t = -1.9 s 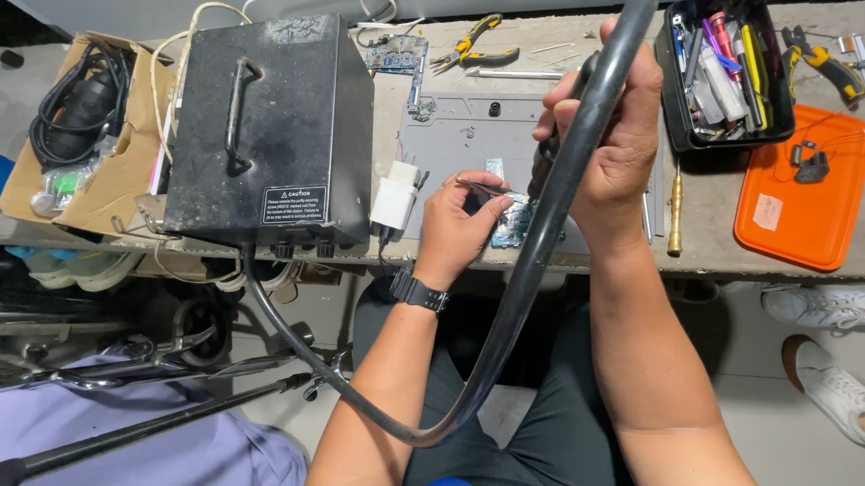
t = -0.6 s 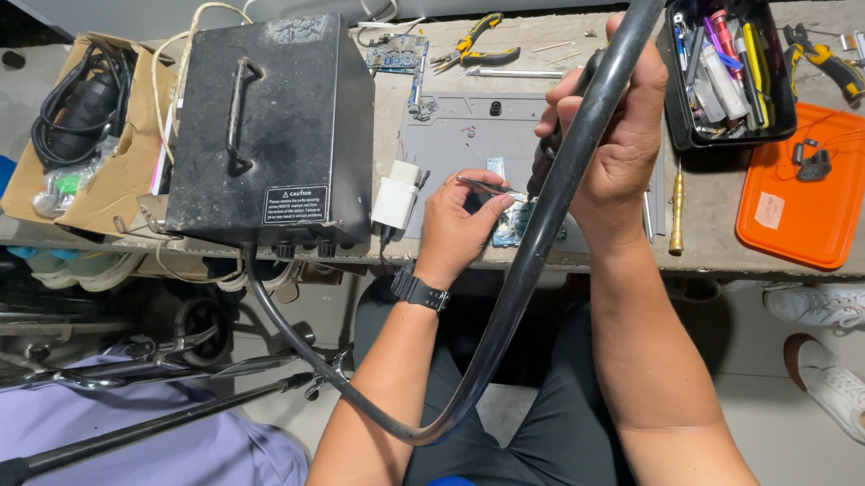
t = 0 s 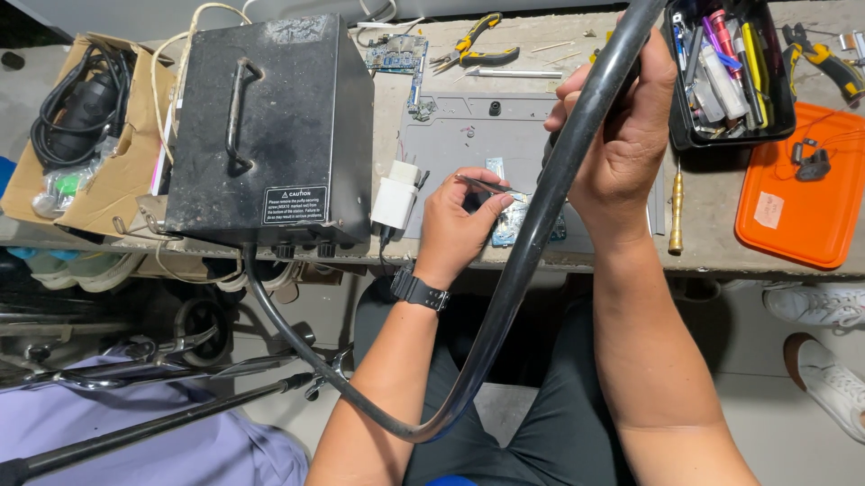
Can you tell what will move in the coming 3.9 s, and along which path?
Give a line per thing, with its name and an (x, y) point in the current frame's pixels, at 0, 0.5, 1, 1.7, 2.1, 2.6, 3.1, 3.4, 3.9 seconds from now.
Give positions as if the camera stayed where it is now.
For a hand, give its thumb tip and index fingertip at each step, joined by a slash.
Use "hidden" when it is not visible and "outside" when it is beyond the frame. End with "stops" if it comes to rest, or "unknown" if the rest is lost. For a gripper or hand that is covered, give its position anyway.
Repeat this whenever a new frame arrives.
black hot air gun with hose: (581, 108) (567, 116) (581, 104) (556, 115) (572, 102) (584, 105) (564, 113) (573, 108) (591, 102)
right hand: (588, 87)/(628, 26) (575, 93)/(620, 26) (583, 89)/(630, 25) (559, 97)/(603, 23) (565, 95)/(613, 25) (582, 85)/(626, 21) (569, 92)/(614, 23) (578, 88)/(619, 25) (593, 85)/(639, 16)

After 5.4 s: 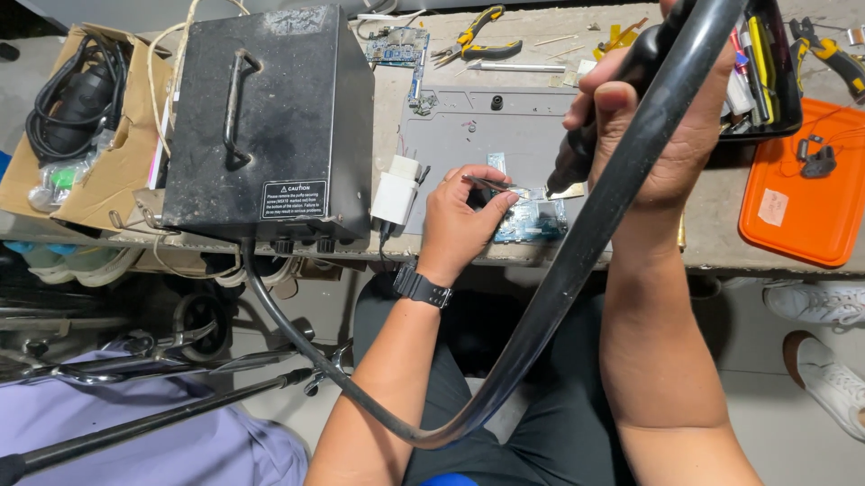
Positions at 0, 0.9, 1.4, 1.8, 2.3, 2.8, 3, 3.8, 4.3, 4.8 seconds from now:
black hot air gun with hose: (603, 105) (596, 102) (596, 103) (599, 101) (413, 4) (194, 146) (157, 140) (185, 167) (189, 180) (189, 180)
metal tweezers with dark grip: (491, 184) (490, 184) (489, 185) (487, 184) (474, 182) (502, 173) (494, 174) (490, 172) (434, 205) (347, 320)
left hand: (512, 195)/(504, 181) (510, 196)/(502, 181) (510, 196)/(503, 181) (511, 195)/(502, 182) (502, 190)/(488, 180) (520, 180)/(504, 166) (516, 184)/(500, 170) (511, 182)/(500, 168) (447, 218)/(440, 201) (355, 321)/(351, 307)
right hand: (613, 76)/(684, 5) (612, 78)/(663, 4) (610, 77)/(662, 5) (614, 78)/(685, 1) (357, 40)/outside (171, 284)/(111, 321) (131, 259)/(94, 290) (165, 284)/(165, 290) (190, 404)/(148, 381) (371, 340)/(367, 326)

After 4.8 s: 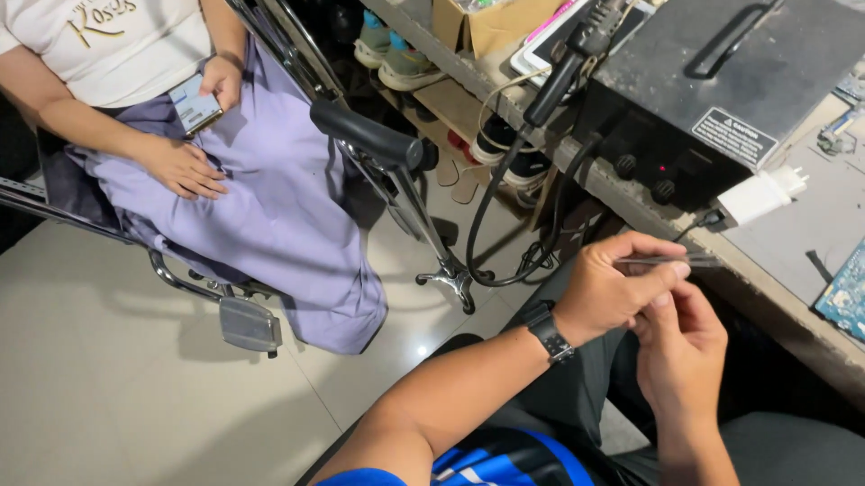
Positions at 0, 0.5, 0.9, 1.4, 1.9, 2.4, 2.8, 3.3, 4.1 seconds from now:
metal tweezers with dark grip: (668, 261) (625, 267) (593, 269) (581, 286) (592, 275) (600, 266) (595, 261) (585, 254) (567, 251)
left hand: (681, 268)/(681, 254) (628, 277)/(625, 259) (576, 284)/(593, 265) (579, 279)/(589, 277) (586, 266)/(596, 271) (590, 259)/(603, 265) (584, 253)/(594, 257) (573, 246)/(585, 252) (558, 237)/(568, 245)
right hand: (662, 291)/(653, 278) (648, 273)/(652, 265) (598, 269)/(603, 261) (588, 281)/(589, 285) (595, 277)/(600, 273) (595, 278)/(611, 262) (590, 272)/(605, 259) (578, 266)/(589, 259) (566, 260)/(575, 254)

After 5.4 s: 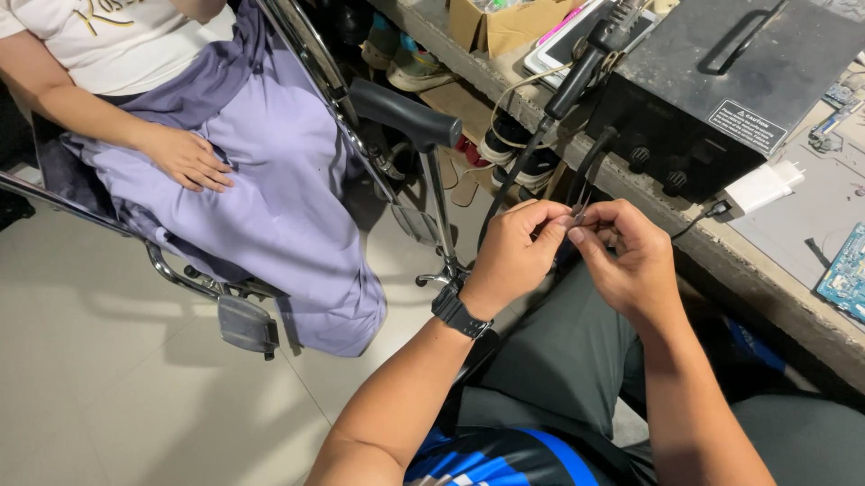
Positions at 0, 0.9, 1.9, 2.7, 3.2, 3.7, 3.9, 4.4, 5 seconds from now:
metal tweezers with dark grip: (576, 216) (583, 215) (586, 215) (714, 257) (828, 317) (802, 314) (796, 317) (790, 313) (774, 301)
left hand: (562, 212)/(572, 221) (564, 239)/(579, 214) (573, 233)/(579, 223) (683, 275)/(705, 273) (798, 327)/(815, 316) (791, 334)/(786, 322) (783, 340)/(781, 333) (782, 336)/(774, 327) (765, 321)/(762, 308)
right hand: (578, 228)/(583, 220) (586, 222)/(591, 214) (591, 221)/(597, 209) (700, 261)/(705, 245) (827, 316)/(836, 296) (804, 320)/(817, 308) (789, 323)/(801, 320) (792, 318)/(803, 322) (778, 305)/(793, 294)

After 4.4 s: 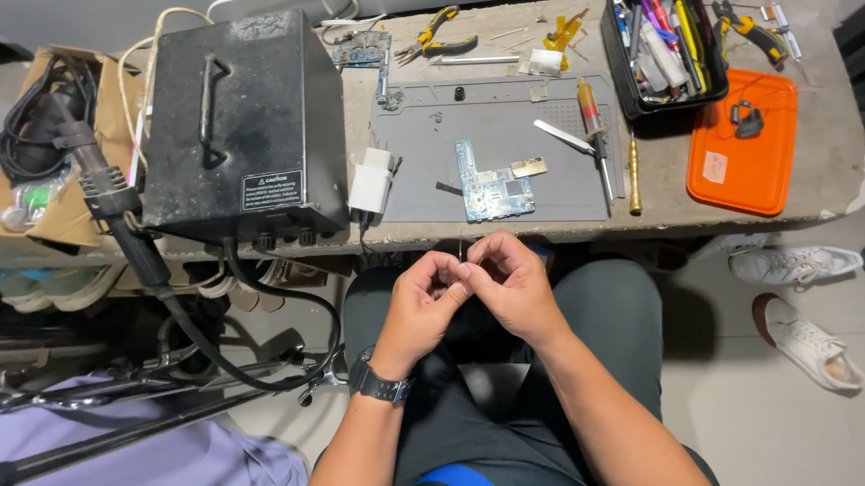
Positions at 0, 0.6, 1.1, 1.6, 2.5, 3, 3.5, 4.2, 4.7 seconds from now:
black hot air gun with hose: (115, 209) (115, 209) (115, 209) (120, 204) (333, 123) (499, 61) (548, 58) (545, 69) (547, 66)
metal tweezers with dark grip: (461, 259) (447, 258) (337, 286) (146, 373) (358, 334) (429, 191) (428, 167) (439, 169) (440, 173)
left hand: (472, 279)/(465, 276) (456, 278)/(447, 268) (340, 296)/(340, 284) (159, 388)/(173, 371) (358, 346)/(351, 334) (425, 184)/(429, 184) (454, 182)/(448, 156) (457, 180)/(459, 162) (460, 187)/(465, 170)
right hand: (462, 265)/(471, 260) (450, 261)/(452, 243) (350, 269)/(349, 252) (144, 298)/(123, 304) unknown

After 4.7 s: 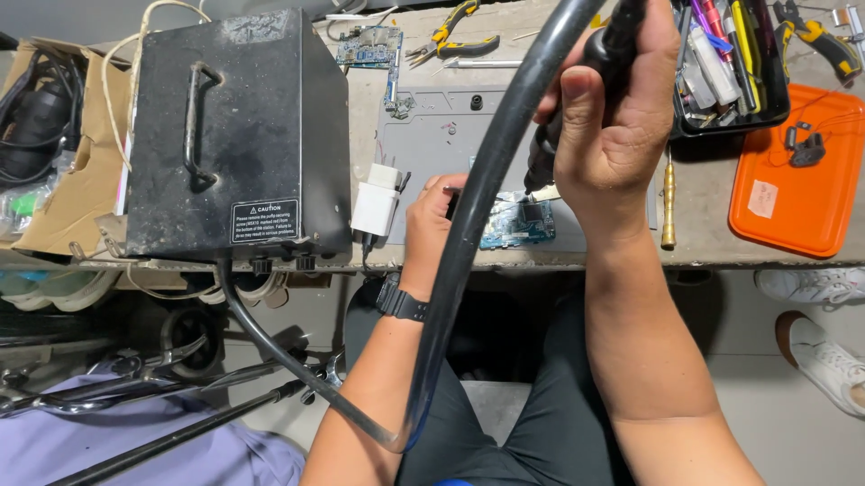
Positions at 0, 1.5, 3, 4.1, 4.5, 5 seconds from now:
black hot air gun with hose: (587, 84) (588, 87) (588, 86) (585, 85) (596, 80) (605, 76)
metal tweezers with dark grip: (456, 190) (467, 192) (470, 193) (467, 194) (474, 195) (475, 194)
right hand: (582, 77)/outside (586, 78)/outside (588, 79)/outside (582, 77)/outside (595, 68)/outside (601, 65)/outside

